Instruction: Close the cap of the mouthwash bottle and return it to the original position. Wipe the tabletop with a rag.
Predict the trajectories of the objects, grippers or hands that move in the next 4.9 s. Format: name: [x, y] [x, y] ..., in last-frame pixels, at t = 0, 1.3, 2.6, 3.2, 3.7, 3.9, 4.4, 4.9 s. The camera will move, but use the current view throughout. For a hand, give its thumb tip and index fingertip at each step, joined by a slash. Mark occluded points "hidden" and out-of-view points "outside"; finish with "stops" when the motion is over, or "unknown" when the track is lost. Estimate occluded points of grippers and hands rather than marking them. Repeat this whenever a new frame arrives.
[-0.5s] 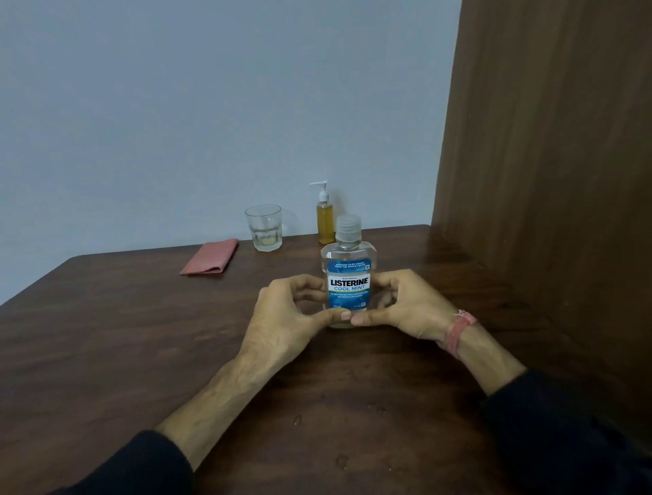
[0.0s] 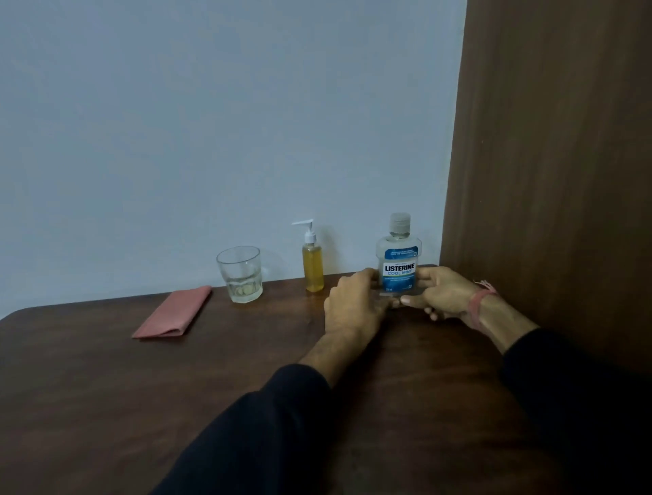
Listerine mouthwash bottle: [398, 262] [383, 245] stops
pink folded rag: [174, 312] [168, 309] outside outside outside outside outside [270, 460]
left hand: [394, 295]/[378, 269] [174, 323]/[164, 316] [222, 404]/[244, 388] [233, 392]/[246, 391] [228, 406]/[247, 396] [236, 397]/[250, 395] [219, 384]/[242, 397] [197, 360]/[182, 410]
right hand: [401, 299]/[395, 277] [259, 346]/[258, 338] outside outside outside outside outside outside/[205, 433]

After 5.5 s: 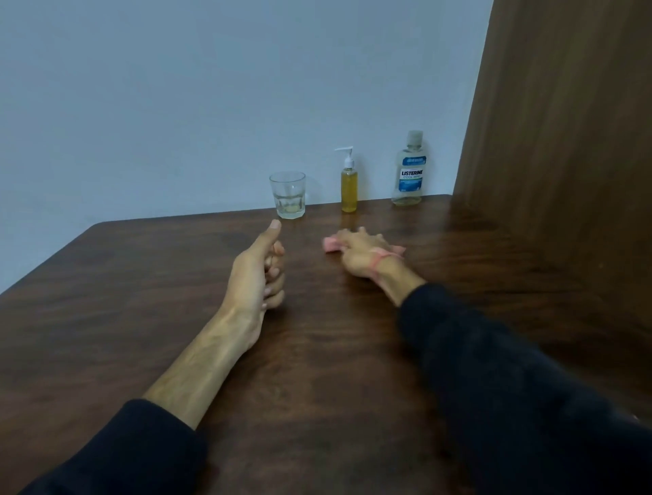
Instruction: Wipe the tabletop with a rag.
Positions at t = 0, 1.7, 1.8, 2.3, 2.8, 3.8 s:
pink folded rag: [362, 246] [427, 259] [427, 234] [340, 249] [301, 272] [243, 217]
left hand: [275, 223]/[274, 254] [293, 246]/[285, 273] [292, 247]/[284, 275] [276, 240]/[282, 268] [294, 233]/[301, 255] [231, 212]/[223, 205]
right hand: [348, 246]/[330, 233] [441, 257]/[414, 238] [436, 238]/[416, 221] [327, 246]/[313, 234] [300, 232]/[292, 234] [259, 233]/[257, 220]

